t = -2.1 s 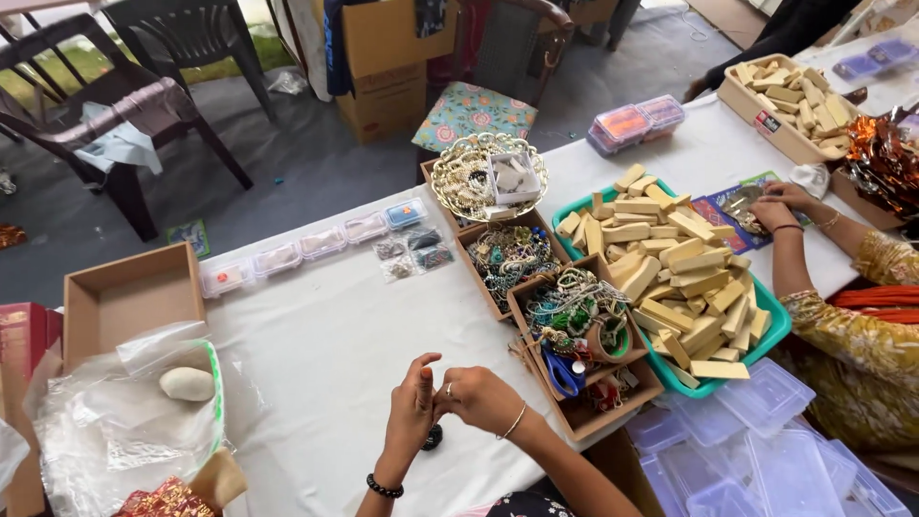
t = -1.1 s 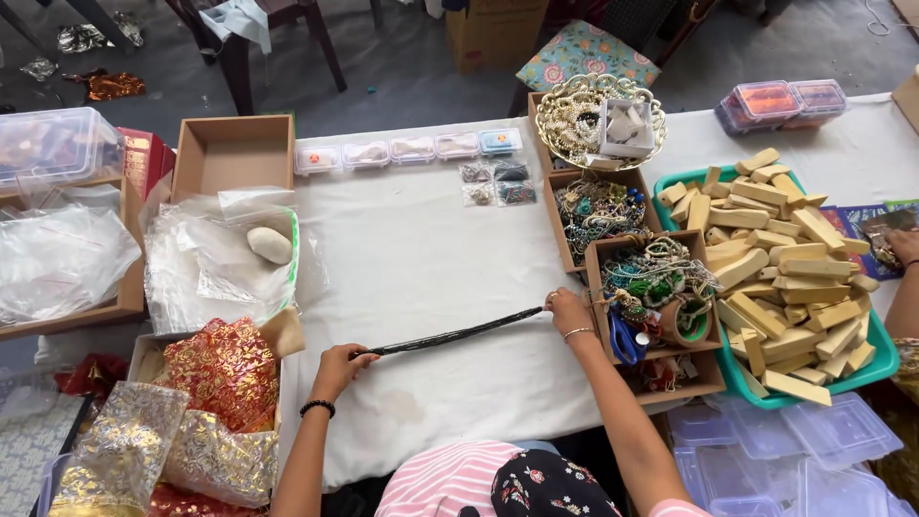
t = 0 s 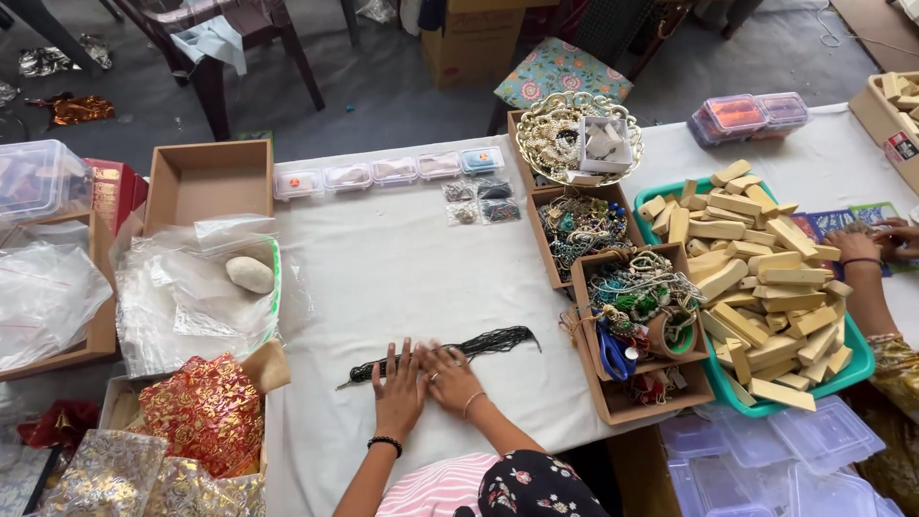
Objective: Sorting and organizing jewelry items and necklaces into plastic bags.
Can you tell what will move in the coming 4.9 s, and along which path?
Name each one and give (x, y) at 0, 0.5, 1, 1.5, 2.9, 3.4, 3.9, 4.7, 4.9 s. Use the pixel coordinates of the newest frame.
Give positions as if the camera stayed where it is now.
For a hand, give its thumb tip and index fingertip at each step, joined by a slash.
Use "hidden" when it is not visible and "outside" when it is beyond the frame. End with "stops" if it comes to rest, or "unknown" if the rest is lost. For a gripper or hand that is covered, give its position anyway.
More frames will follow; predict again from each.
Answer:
black multi-strand bead necklace: (451, 352) (445, 355) (441, 347) (439, 365) (429, 362) (433, 371) (445, 354) (439, 352) (437, 355)
left hand: (413, 376)/(400, 348) (358, 385)/(350, 369) (330, 375)/(328, 377) (417, 377)/(406, 353) (443, 395)/(470, 382) unknown
right hand: (434, 377)/(429, 346) (543, 349)/(550, 334) (553, 331)/(550, 325) (465, 364)/(461, 343) (507, 346)/(508, 324) (471, 371)/(475, 337) (446, 371)/(437, 343) (536, 329)/(537, 327) (523, 333)/(520, 322)

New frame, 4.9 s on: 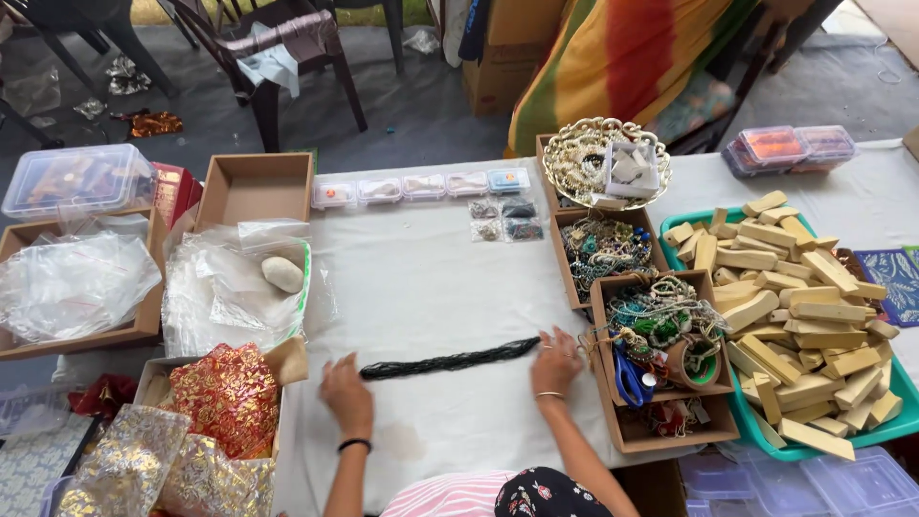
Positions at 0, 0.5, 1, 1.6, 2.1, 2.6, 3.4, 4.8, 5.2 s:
black multi-strand bead necklace: (451, 362) (453, 358) (451, 362) (449, 356) (448, 359) (439, 318) (456, 382) (447, 352) (437, 412)
left hand: (367, 368)/(367, 352) (385, 372)/(377, 345) (363, 389)/(354, 384) (343, 367)/(344, 367) (345, 362)/(343, 361) (339, 336)/(337, 335) (362, 352)/(366, 346) (350, 350)/(354, 348) (351, 357)/(353, 353)
right hand: (539, 348)/(537, 337) (521, 359)/(524, 332) (549, 360)/(552, 353) (563, 343)/(559, 348) (560, 356)/(558, 362) (543, 381)/(540, 393) (538, 383)/(540, 390) (536, 376)/(541, 383) (532, 379)/(538, 385)

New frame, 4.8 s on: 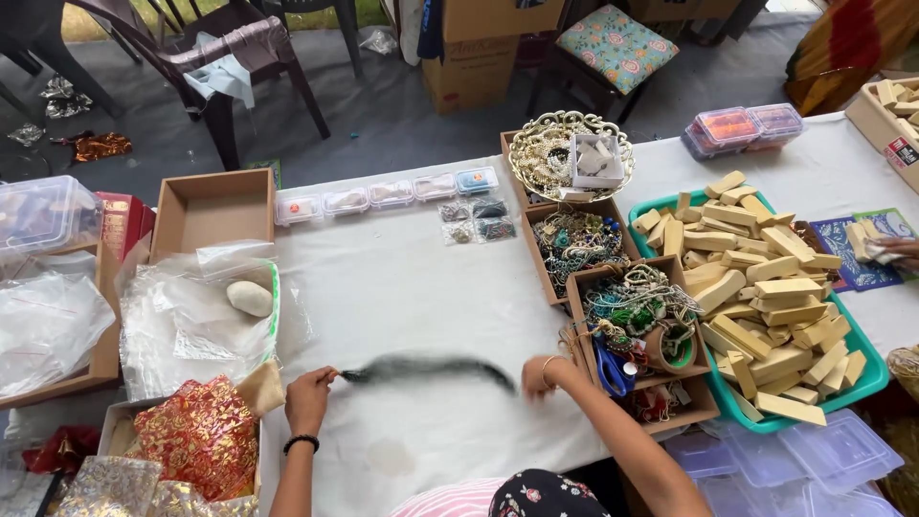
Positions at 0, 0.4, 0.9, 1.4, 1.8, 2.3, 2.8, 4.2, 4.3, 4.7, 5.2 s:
black multi-strand bead necklace: (428, 365) (423, 427) (427, 351) (415, 441) (433, 331) (427, 422) (425, 368) (431, 372) (426, 369) (424, 369) (443, 370)
left hand: (329, 374)/(332, 371) (330, 381)/(332, 376) (332, 374)/(335, 372) (336, 378)/(336, 376) (341, 373)/(339, 373) (344, 374)/(344, 373) (348, 375)/(348, 375) (418, 418)/(405, 422) (437, 413)/(432, 414) (462, 400)/(455, 401) (430, 381)/(428, 363)
right hand: (519, 378)/(525, 385) (515, 382)/(522, 387) (515, 387)/(519, 394) (506, 393)/(508, 398) (525, 372)/(517, 373) (515, 374)/(517, 381) (531, 385)/(532, 392) (473, 405)/(473, 395) (463, 404)/(464, 391) (468, 368)/(465, 368) (472, 384)/(466, 382)

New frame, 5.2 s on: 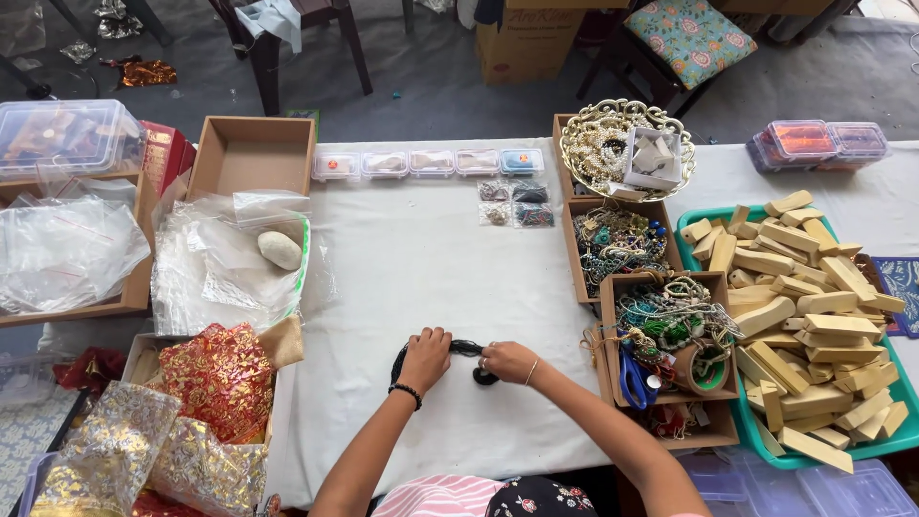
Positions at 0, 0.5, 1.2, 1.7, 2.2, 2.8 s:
black multi-strand bead necklace: (459, 346) (461, 346) (460, 349) (443, 323) (444, 312) (428, 319)
left hand: (445, 355)/(446, 337) (467, 357)/(451, 339) (450, 360)/(447, 334) (422, 331)/(417, 321) (421, 353)/(400, 353) (354, 301)/(358, 291)
right hand: (487, 365)/(481, 361) (474, 353)/(488, 343) (497, 348)/(493, 335) (465, 336)/(458, 338) (482, 330)/(476, 332) (479, 334)/(483, 341)

